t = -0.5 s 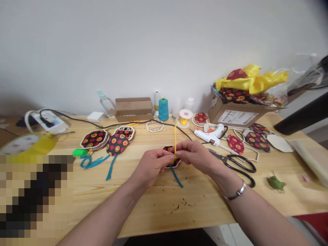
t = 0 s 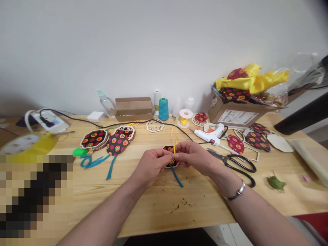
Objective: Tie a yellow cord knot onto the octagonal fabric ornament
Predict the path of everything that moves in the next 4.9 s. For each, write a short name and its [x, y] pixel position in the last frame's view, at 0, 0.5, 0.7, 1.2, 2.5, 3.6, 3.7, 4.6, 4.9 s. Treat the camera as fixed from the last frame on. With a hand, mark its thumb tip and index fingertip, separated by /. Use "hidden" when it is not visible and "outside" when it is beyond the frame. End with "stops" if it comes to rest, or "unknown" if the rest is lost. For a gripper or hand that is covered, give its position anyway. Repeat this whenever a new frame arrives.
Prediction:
yellow cord: [174, 148] [176, 146] [177, 146] [176, 147] [180, 143] [176, 145] [176, 145] [176, 149] [176, 148]
right hand: [172, 155]/[174, 157] [175, 150]/[179, 154] [175, 151]/[180, 154] [174, 154]/[178, 157] [179, 144]/[182, 150] [175, 152]/[179, 157] stops

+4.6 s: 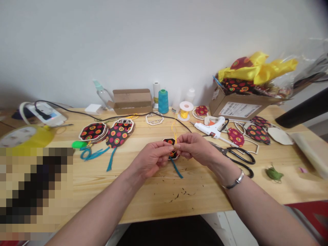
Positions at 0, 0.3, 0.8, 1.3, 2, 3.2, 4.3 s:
yellow cord: [176, 141] [176, 140] [176, 141] [176, 141] [175, 140] [169, 140] [177, 137]
left hand: [175, 147]/[174, 151] [175, 147]/[174, 151] [174, 148]/[173, 152] [175, 148]/[173, 152] [174, 148]/[173, 152] [170, 141]/[170, 142] [177, 147]/[179, 150]
right hand: [174, 146]/[178, 148] [175, 145]/[178, 149] [175, 145]/[178, 149] [175, 146]/[177, 149] [175, 147]/[176, 149] [171, 156]/[170, 159] [174, 141]/[179, 147]

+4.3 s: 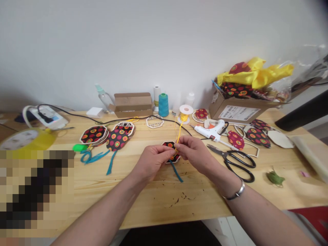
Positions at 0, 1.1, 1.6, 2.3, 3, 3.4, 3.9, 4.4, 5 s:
left hand: [177, 151]/[179, 154] [173, 147]/[173, 155] [176, 151]/[177, 153] [176, 154]/[180, 156] [178, 154]/[177, 142] [176, 150]/[179, 147] [169, 152]/[172, 139] [176, 151]/[178, 151] [174, 150]/[175, 150]

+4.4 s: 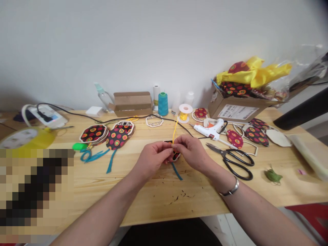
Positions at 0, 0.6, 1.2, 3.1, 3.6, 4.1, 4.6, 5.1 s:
left hand: [175, 150]/[178, 149] [173, 149]/[174, 149] [173, 148]/[174, 150] [170, 143]/[169, 144] [170, 144]/[170, 144] [170, 144]/[171, 145] [171, 145]/[174, 145] [173, 146]/[175, 149]

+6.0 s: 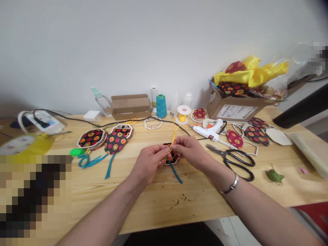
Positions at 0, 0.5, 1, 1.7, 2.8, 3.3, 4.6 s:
left hand: [172, 149]/[173, 153] [169, 146]/[171, 149] [173, 154]/[174, 156] [172, 150]/[170, 144] [172, 152]/[172, 152] [170, 149]/[170, 152] [170, 148]/[170, 149]
right hand: [171, 146]/[174, 151] [175, 142]/[179, 148] [173, 141]/[177, 147] [171, 144]/[176, 149] [169, 147]/[174, 150] [171, 147]/[171, 150] [172, 157]/[171, 159]

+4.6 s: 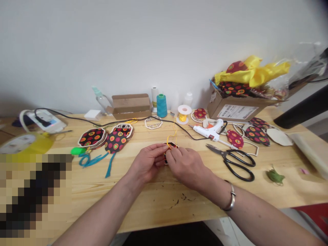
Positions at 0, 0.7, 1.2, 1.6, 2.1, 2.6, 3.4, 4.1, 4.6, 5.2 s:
left hand: [170, 147]/[170, 148] [169, 146]/[168, 149] [168, 145]/[168, 146] [168, 145]/[168, 145] [168, 146]/[167, 145] [170, 148]/[170, 148] [173, 151]/[175, 153] [173, 149]/[173, 153] [172, 149]/[172, 155] [173, 150]/[175, 152]
right hand: [172, 157]/[170, 158] [178, 140]/[178, 146] [173, 147]/[171, 147] [173, 146]/[173, 150] [172, 154]/[171, 155] [173, 155]/[172, 160] [165, 152]/[167, 150] [169, 145]/[173, 150] [171, 148]/[170, 151] [171, 147]/[174, 151]

